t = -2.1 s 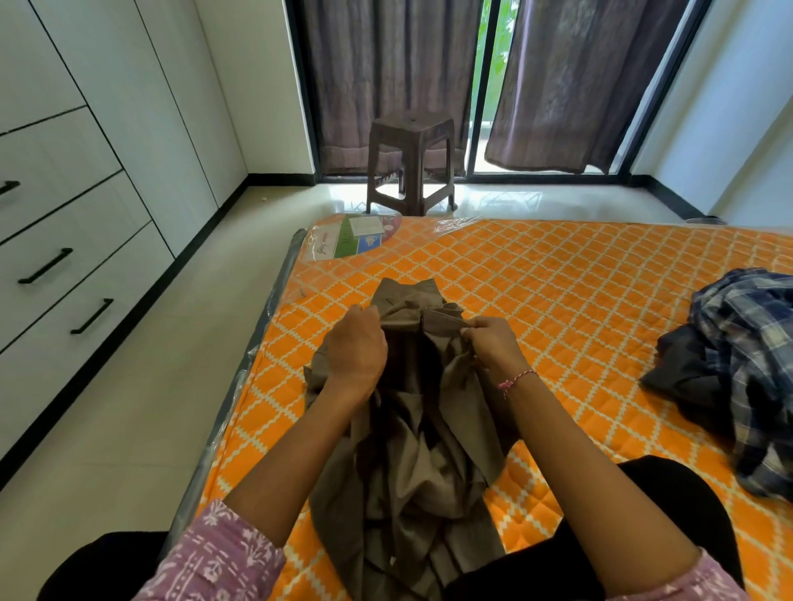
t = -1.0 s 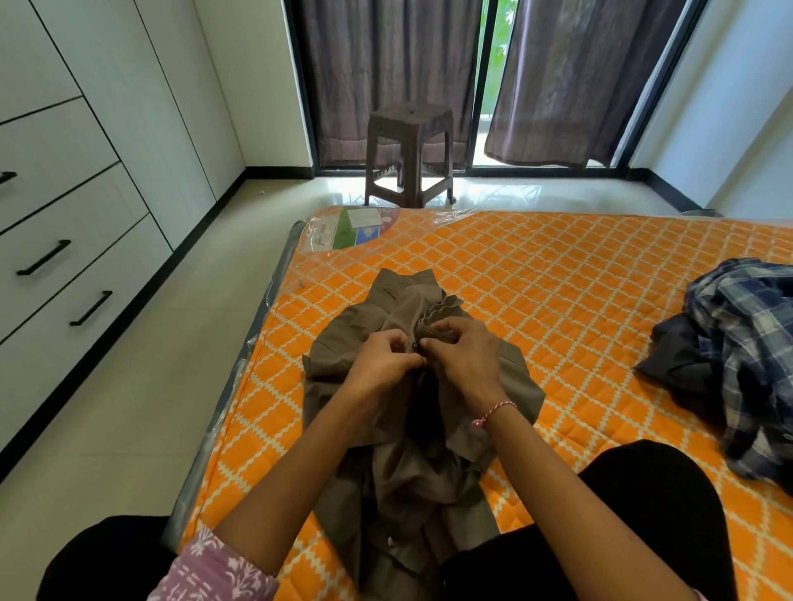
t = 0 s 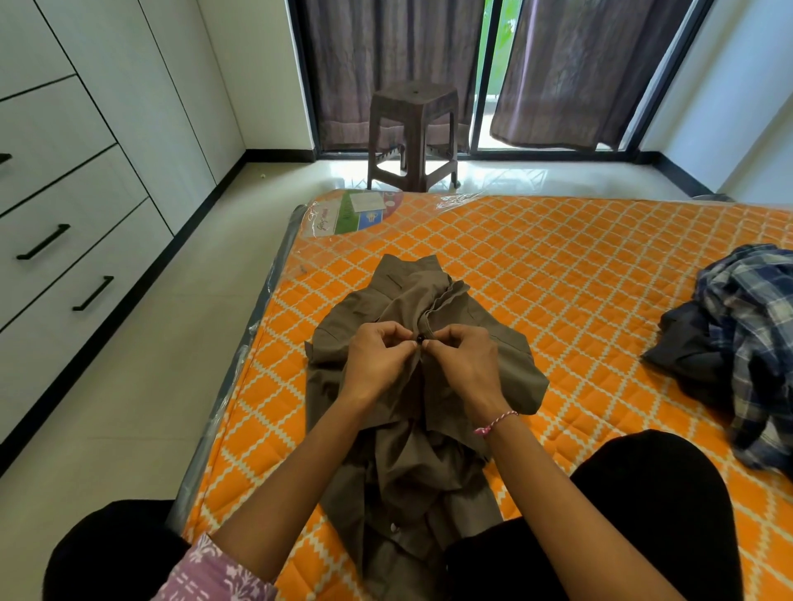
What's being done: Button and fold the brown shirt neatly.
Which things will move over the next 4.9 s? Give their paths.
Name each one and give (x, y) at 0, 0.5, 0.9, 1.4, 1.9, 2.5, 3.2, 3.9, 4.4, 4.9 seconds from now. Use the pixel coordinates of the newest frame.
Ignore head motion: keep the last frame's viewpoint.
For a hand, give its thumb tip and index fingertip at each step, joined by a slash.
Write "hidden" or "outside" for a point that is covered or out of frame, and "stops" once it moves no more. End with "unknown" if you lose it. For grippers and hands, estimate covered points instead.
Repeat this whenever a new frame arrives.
brown long-sleeved shirt: (414, 411) (417, 411) (417, 414) (417, 413) (416, 407) (411, 381) (426, 303) (448, 184) (452, 181) (445, 200)
left hand: (414, 340)/(418, 341) (416, 347)/(422, 341) (414, 336)/(428, 347) (410, 318)/(416, 353) (424, 335)/(417, 303) (381, 307)/(363, 295) (360, 196)/(365, 199) (343, 15)/(330, 9) outside/(298, 6) (303, 16)/(302, 31)
right hand: (427, 339)/(422, 340) (426, 344)/(421, 342) (416, 342)/(422, 343) (417, 345)/(417, 348) (425, 346)/(424, 349) (455, 311)/(459, 318) (481, 204)/(472, 210) outside/(555, 6) outside/(605, 1) outside

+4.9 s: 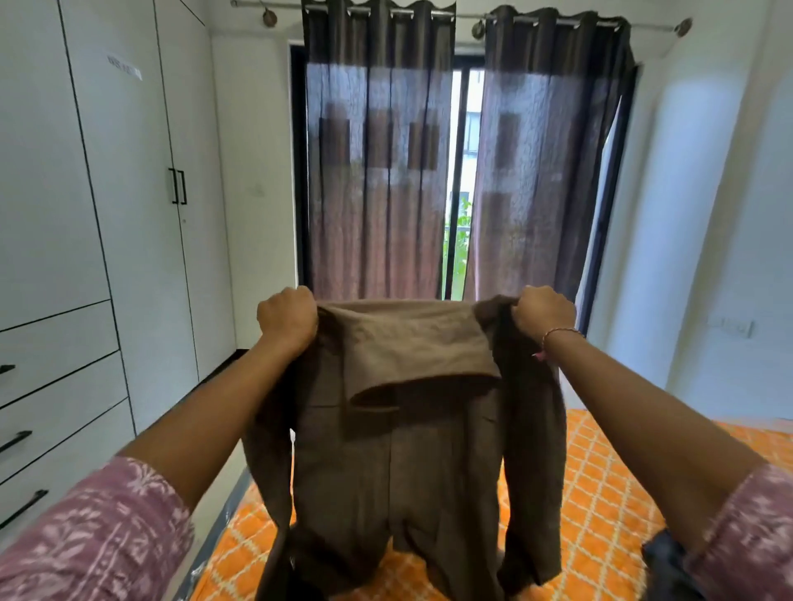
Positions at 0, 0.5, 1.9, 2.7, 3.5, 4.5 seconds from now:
brown long-sleeved shirt: (406, 440) (404, 439) (393, 296) (397, 479) (391, 496) (402, 593)
left hand: (305, 311)/(303, 318) (301, 307)/(285, 289) (314, 247)/(319, 239) (304, 563)/(311, 541) (375, 600)/outside outside
right hand: (522, 295)/(524, 301) (525, 323)/(524, 330) (474, 247)/(464, 236) (498, 552)/(498, 532) (427, 600)/outside outside

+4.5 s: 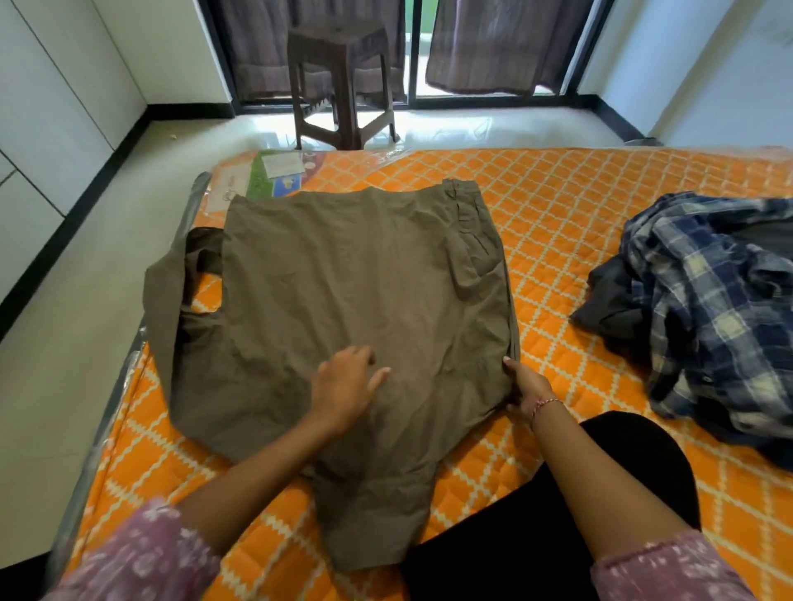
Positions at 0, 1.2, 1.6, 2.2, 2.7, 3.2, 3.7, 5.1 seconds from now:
brown long-sleeved shirt: (353, 328) (363, 314) (368, 317) (357, 320) (335, 335) (319, 337) (314, 339) (295, 288)
left hand: (389, 365)/(370, 367) (480, 317)/(461, 302) (498, 374)/(467, 338) (293, 258)/(328, 254) (334, 317)/(338, 321) (167, 315)/(190, 302) (326, 347)/(279, 314) (354, 272)/(361, 267)

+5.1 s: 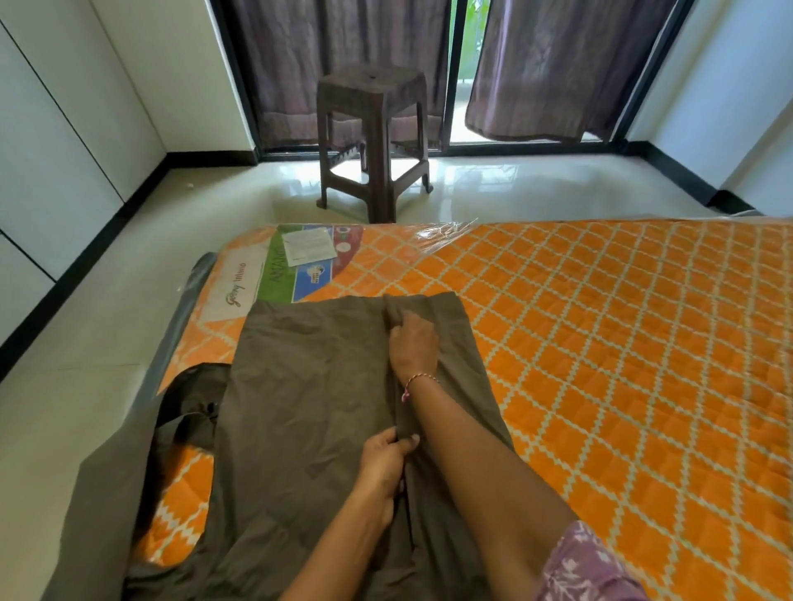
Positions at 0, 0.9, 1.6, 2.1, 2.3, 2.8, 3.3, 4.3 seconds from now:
brown long-sleeved shirt: (322, 465) outside outside outside outside outside (333, 533) (344, 503)
left hand: (416, 441)/(426, 432) (116, 555)/(108, 547) outside (310, 519)/(320, 527) (348, 479)/(332, 499) (361, 478)/(369, 456) (330, 358)/(343, 357) (362, 390)/(360, 397)
right hand: (399, 328)/(397, 326) (246, 599)/(283, 556) outside outside (452, 544)/(459, 564) (407, 474)/(372, 480) (371, 396)/(361, 354) (439, 388)/(449, 376)

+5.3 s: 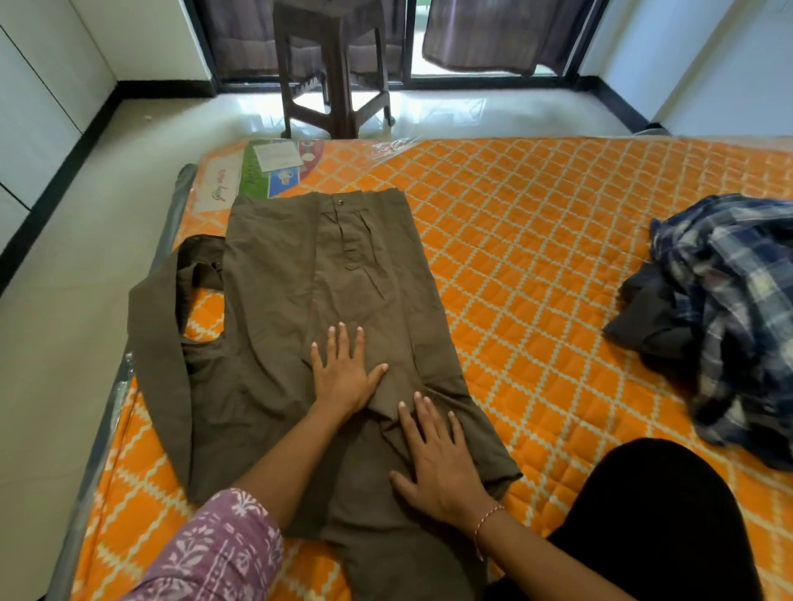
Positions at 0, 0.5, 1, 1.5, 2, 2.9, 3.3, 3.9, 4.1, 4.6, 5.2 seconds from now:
brown long-sleeved shirt: (322, 366) (327, 379) (328, 389) (318, 347) (304, 359) (397, 389) (393, 403) (393, 408) (397, 410) (394, 403) (370, 316)
left hand: (387, 357)/(360, 325) (460, 396)/(456, 353) (346, 375)/(336, 343) (153, 339)/(124, 323) (264, 322)/(204, 266) (403, 486)/(381, 391) (340, 491)/(353, 461) (349, 521)/(352, 465) (322, 514)/(321, 458) (337, 427)/(336, 417) (298, 249)/(312, 258)
right hand: (390, 477)/(404, 412) (478, 481)/(472, 483) (370, 412)/(377, 397) (194, 320)/(205, 320) (255, 232)/(239, 225) (506, 341)/(527, 333) (434, 435)/(403, 395) (422, 445)/(406, 411) (373, 500)/(344, 454) (368, 379)/(363, 381) (336, 216)/(315, 221)

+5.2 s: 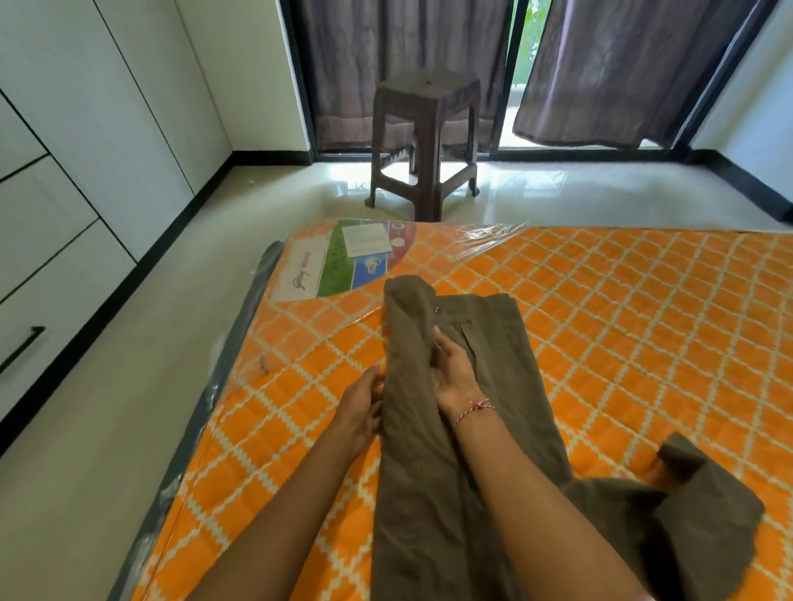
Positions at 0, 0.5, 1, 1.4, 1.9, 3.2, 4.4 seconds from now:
brown long-sleeved shirt: (465, 477) (473, 460) (500, 511) (503, 527) (493, 539) (522, 572) (487, 454)
left hand: (380, 366)/(395, 380) (425, 360)/(419, 360) (460, 444)/(449, 417) (522, 535)/(463, 495) outside/(467, 522) outside/(586, 553) (456, 370)/(457, 362)
right hand: (430, 330)/(405, 333) (482, 333)/(479, 313) (491, 469)/(510, 502) (553, 500)/(564, 509) (492, 451)/(494, 413) outside (507, 348)/(514, 343)

